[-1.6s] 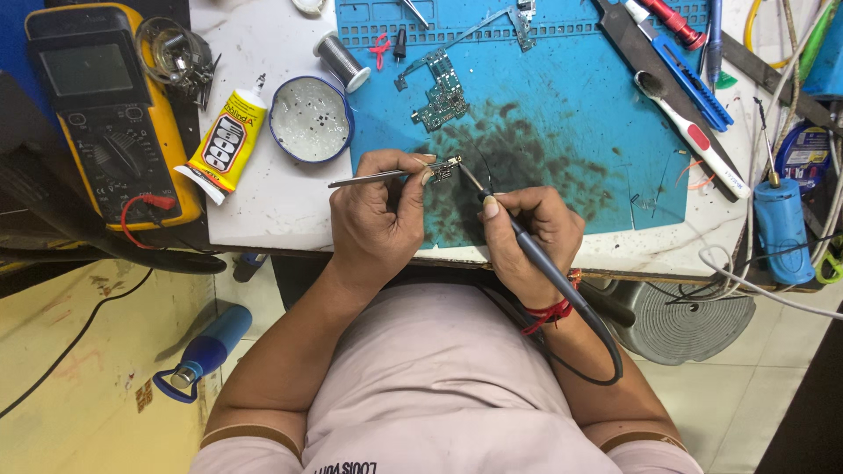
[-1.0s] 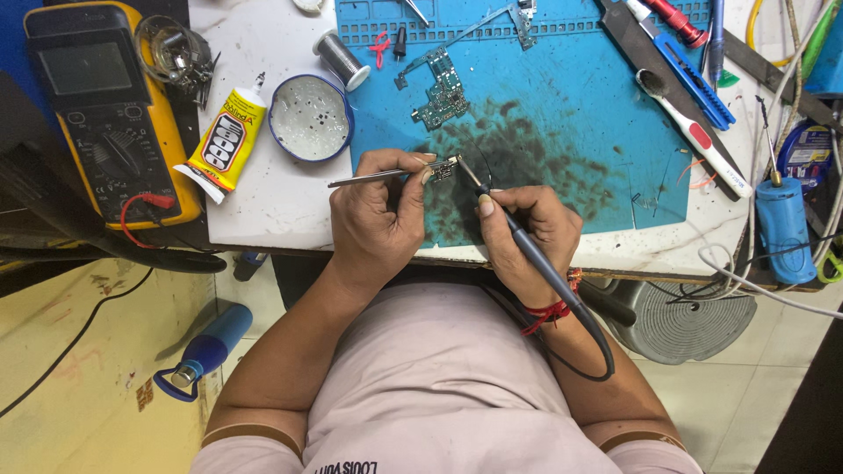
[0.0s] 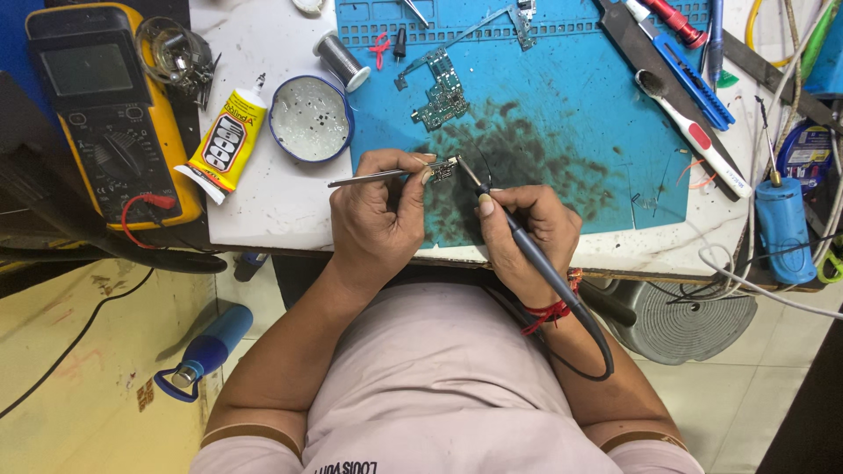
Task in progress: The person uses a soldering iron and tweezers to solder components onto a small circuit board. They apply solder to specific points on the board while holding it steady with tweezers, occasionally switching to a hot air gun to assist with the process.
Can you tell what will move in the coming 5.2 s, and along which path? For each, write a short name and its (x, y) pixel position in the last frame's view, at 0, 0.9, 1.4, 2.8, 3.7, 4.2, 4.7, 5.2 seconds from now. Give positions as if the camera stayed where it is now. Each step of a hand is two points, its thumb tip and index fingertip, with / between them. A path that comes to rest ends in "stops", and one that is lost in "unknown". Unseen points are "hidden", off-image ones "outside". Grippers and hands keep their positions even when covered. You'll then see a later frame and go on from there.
soldering iron with dark blue handle: (523, 242) (526, 237) (542, 240) (524, 236) (513, 251) stops
metal tweezers: (379, 175) (374, 171) (366, 153) (376, 174) stops
small dark circuit board: (444, 167) (444, 162) (436, 151) (455, 162) stops
left hand: (424, 168)/(412, 163) (416, 170)/(403, 157) (404, 150)/(392, 140) (417, 169)/(406, 162) stops
right hand: (488, 197)/(499, 196) (496, 198)/(511, 192) (511, 189)/(522, 190) (496, 200)/(510, 175) (475, 209)/(489, 207) stops

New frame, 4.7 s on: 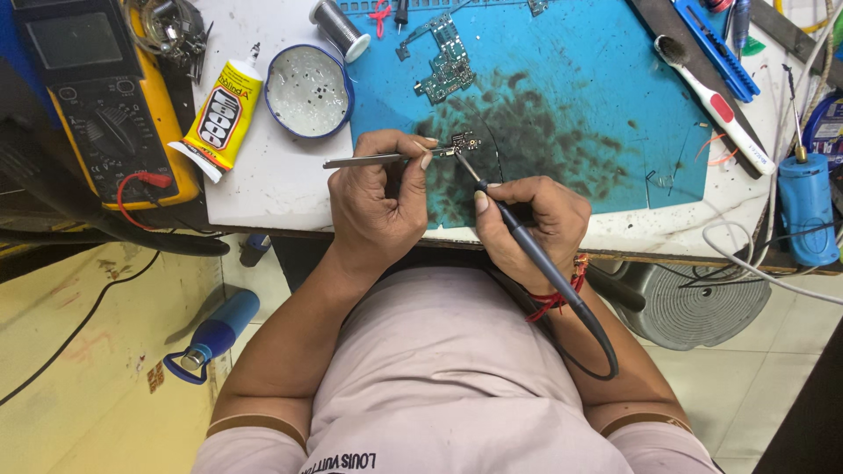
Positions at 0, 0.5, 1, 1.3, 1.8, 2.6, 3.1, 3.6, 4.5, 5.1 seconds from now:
soldering iron with dark blue handle: (522, 234) (522, 234) (517, 236) (516, 236) (513, 236) (527, 233) (526, 234) (524, 234) (521, 236) (546, 219)
right hand: (484, 193)/(497, 192) (484, 191)/(497, 191) (481, 196)/(494, 195) (480, 198)/(491, 195) (478, 199)/(489, 197) (488, 187)/(500, 192) (487, 188)/(499, 195) (487, 189)/(499, 195) (484, 191)/(496, 194) (509, 172)/(526, 165)

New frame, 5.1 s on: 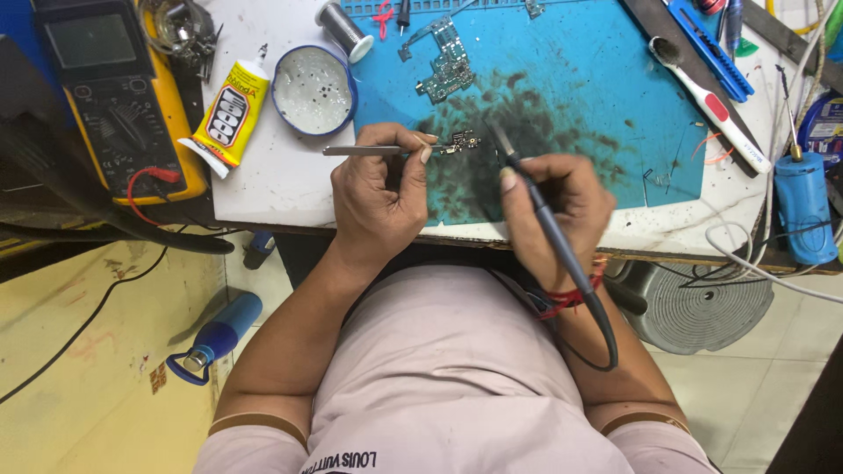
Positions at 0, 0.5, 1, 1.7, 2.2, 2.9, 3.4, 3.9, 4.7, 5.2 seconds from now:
soldering iron with dark blue handle: (545, 219) (582, 223) (637, 167) hidden hidden hidden hidden hidden hidden hidden
metal tweezers: (381, 150) (382, 146) (375, 146) (258, 305) (317, 292) (473, 233) (583, 192) (473, 266) (417, 263) (554, 197)
black and yellow hot air gun: hidden hidden hidden outside outside outside outside outside (444, 185) (366, 202)
left hand: (424, 147)/(411, 140) (423, 144)/(411, 139) (413, 146)/(398, 134) (310, 287)/(298, 280) (367, 286)/(354, 276) (418, 226)/(410, 213) (125, 192)/(75, 187) (106, 173)/(65, 161) (370, 278)/(335, 187) (352, 166)/(312, 141)
right hand: (509, 172)/(526, 166) (534, 165)/(546, 173) (600, 143)/(627, 139) unknown

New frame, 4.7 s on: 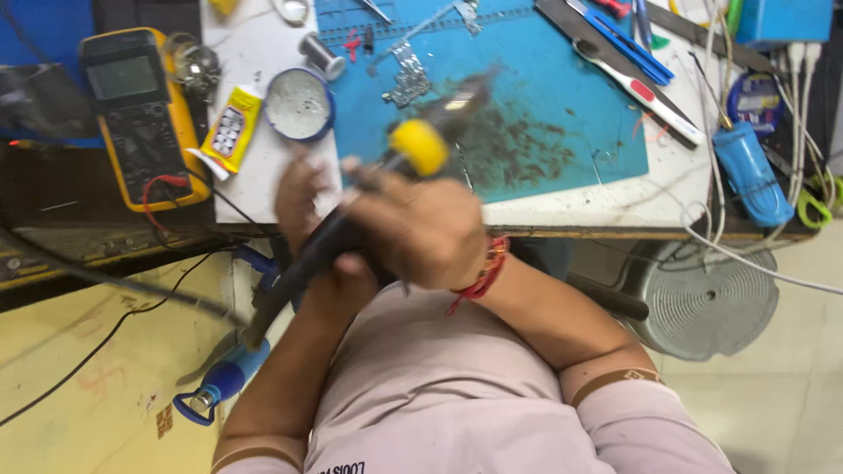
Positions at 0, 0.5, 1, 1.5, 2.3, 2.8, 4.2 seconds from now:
metal tweezers: (398, 253) (522, 190) (498, 209) (485, 212) (487, 209) (489, 209) (478, 211)
black and yellow hot air gun: (402, 158) (331, 163) (373, 92) (379, 86) (385, 87) (384, 87) (376, 81)
left hand: (353, 262)/(322, 190) (327, 154)/(296, 141) (377, 15)/(369, 45) (389, 1)/(391, 42) (399, 5)/(405, 48) (399, 5)/(405, 49) outside/(390, 35)
right hand: (373, 218)/(363, 192) (504, 189)/(514, 146) (476, 196)/(484, 175) (465, 207)/(471, 187) (465, 201)/(468, 183) (466, 201)/(468, 185) (459, 202)/(460, 185)

